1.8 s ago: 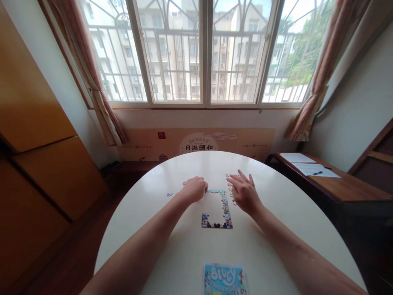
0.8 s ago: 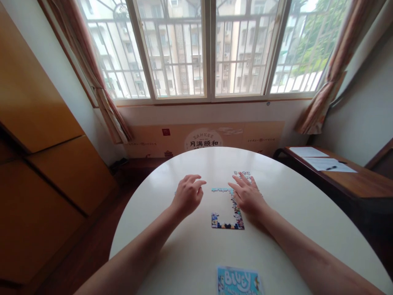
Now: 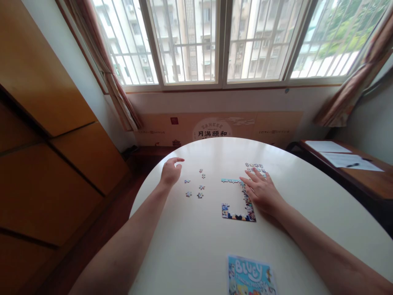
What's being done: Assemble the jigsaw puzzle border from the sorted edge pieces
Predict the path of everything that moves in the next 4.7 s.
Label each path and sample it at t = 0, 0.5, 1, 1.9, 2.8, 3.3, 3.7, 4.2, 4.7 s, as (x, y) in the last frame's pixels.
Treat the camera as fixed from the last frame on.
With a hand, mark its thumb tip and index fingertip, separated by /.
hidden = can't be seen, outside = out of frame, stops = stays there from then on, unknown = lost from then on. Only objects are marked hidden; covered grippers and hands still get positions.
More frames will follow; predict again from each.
light blue puzzle piece: (187, 181) (187, 181) (188, 182) (207, 177) (222, 182) stops
left hand: (178, 166)/(184, 161) (182, 174)/(186, 172) (182, 184)/(185, 183) (205, 179)/(204, 178) (217, 182)/(222, 183) (220, 183)/(221, 183) stops
right hand: (247, 187)/(240, 180) (248, 186)/(240, 178) (252, 184)/(241, 173) (251, 183)/(240, 179) (229, 182)/(227, 186) stops

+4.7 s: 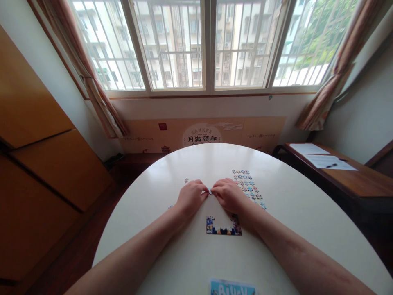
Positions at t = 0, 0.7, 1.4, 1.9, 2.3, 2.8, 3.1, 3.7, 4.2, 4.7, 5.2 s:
blue and white puzzle piece: (173, 210) (173, 210) (173, 210) (173, 210) (173, 210) (173, 210) (173, 210) (171, 210) (174, 200) stops
left hand: (207, 192)/(210, 194) (193, 183)/(197, 180) (181, 173)/(183, 172) (170, 168)/(170, 177) (167, 168)/(168, 177) (182, 174)/(180, 182) (172, 200)/(172, 201) (168, 213)/(168, 210) (166, 204)/(172, 202) (164, 206)/(171, 203) (167, 206)/(167, 202)
right hand: (215, 194)/(212, 198) (215, 193)/(211, 195) (219, 192)/(211, 191) (231, 186)/(224, 191) (233, 193)/(228, 202) (240, 199)/(236, 207) (241, 199)/(236, 206) (239, 200)/(234, 207) (238, 200)/(233, 207) (237, 199)/(232, 207) (236, 202)/(230, 208)

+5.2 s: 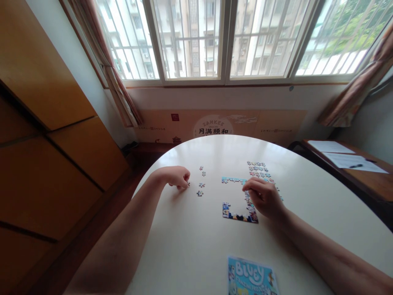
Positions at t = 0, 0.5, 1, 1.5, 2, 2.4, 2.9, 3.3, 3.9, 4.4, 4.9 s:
blue and white puzzle piece: (188, 184) (217, 183) (229, 184) (230, 186) (228, 188) (223, 183) (222, 183) (223, 185) (226, 185) (228, 185) (225, 184)
left hand: (183, 188)/(183, 184) (216, 187)/(211, 183) (228, 187)/(230, 183) (230, 187)/(233, 179) (213, 177)/(223, 179) (220, 182)/(224, 181) (219, 182)/(224, 183) (218, 181)/(224, 180) (212, 179)/(225, 183) (220, 183)/(227, 184) (195, 163)/(205, 162)
right hand: (252, 189)/(245, 194) (249, 189)/(242, 193) (237, 190)/(232, 188) (235, 191)/(231, 191) (233, 189)/(229, 191) (226, 185)/(223, 186) (225, 185)/(222, 187) (227, 182)/(225, 184) (237, 181)/(231, 180) (237, 181)/(232, 181) (238, 180)/(230, 176)

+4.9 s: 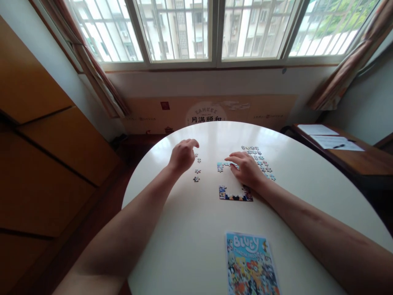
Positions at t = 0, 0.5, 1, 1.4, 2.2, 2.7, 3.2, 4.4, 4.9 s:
pale multicolored puzzle piece: (199, 161) (199, 161) (197, 164) (203, 166) (208, 165) (210, 161) (218, 167) (218, 173) (219, 173)
left hand: (189, 151)/(199, 149) (194, 159)/(202, 159) (194, 163)/(197, 164) (198, 165)/(199, 166) (208, 166)/(206, 169) (207, 160)/(207, 164) (215, 165)/(216, 169) (206, 168)/(218, 172) (206, 168)/(219, 173)
right hand: (233, 165)/(225, 161) (233, 163)/(226, 165) (233, 164)/(225, 167) (230, 167)/(223, 171) (231, 165)/(224, 168) (229, 164)/(221, 164) (222, 169)/(219, 166) (223, 174)/(221, 173) (223, 175)/(222, 175)

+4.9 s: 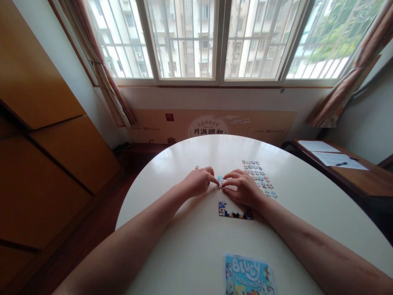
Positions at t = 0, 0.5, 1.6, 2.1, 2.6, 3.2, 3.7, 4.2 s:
left hand: (207, 181)/(220, 186) (208, 181)/(220, 188) (207, 181)/(220, 187) (198, 167)/(202, 172) (196, 162)/(196, 169) (190, 156)/(192, 161) (203, 170)/(195, 175) (193, 194)/(194, 191)
right hand: (224, 188)/(222, 189) (224, 187)/(221, 189) (229, 179)/(224, 181) (231, 179)/(226, 180) (233, 180)/(231, 183) (234, 178)/(232, 182) (234, 181)/(225, 178) (233, 181)/(225, 180)

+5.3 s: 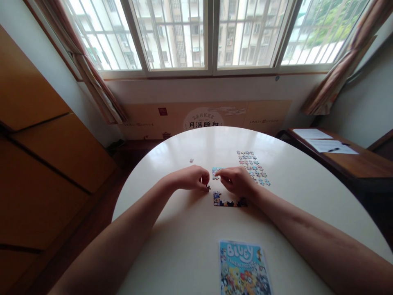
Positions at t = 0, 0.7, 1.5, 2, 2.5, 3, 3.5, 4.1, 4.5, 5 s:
dark patterned puzzle piece: (208, 188) (211, 188) (211, 189) (209, 186) (215, 172) (216, 171) (214, 173) (216, 174) (217, 176) (215, 181)
left hand: (205, 190)/(205, 188) (205, 175)/(211, 177) (208, 190)/(210, 191) (208, 188)/(210, 188) (214, 173)/(212, 176) (214, 171)/(217, 171) (210, 176)/(212, 172) (215, 177)/(214, 175) (213, 178)/(214, 176) (206, 175)/(214, 177)
right hand: (223, 177)/(215, 177) (221, 179)/(215, 178) (224, 176)/(217, 176) (224, 176)/(217, 176) (219, 175)/(215, 173) (218, 174)/(216, 171) (218, 175)/(217, 172) (220, 177)/(219, 176) (221, 178)/(218, 180) (220, 183)/(219, 185)

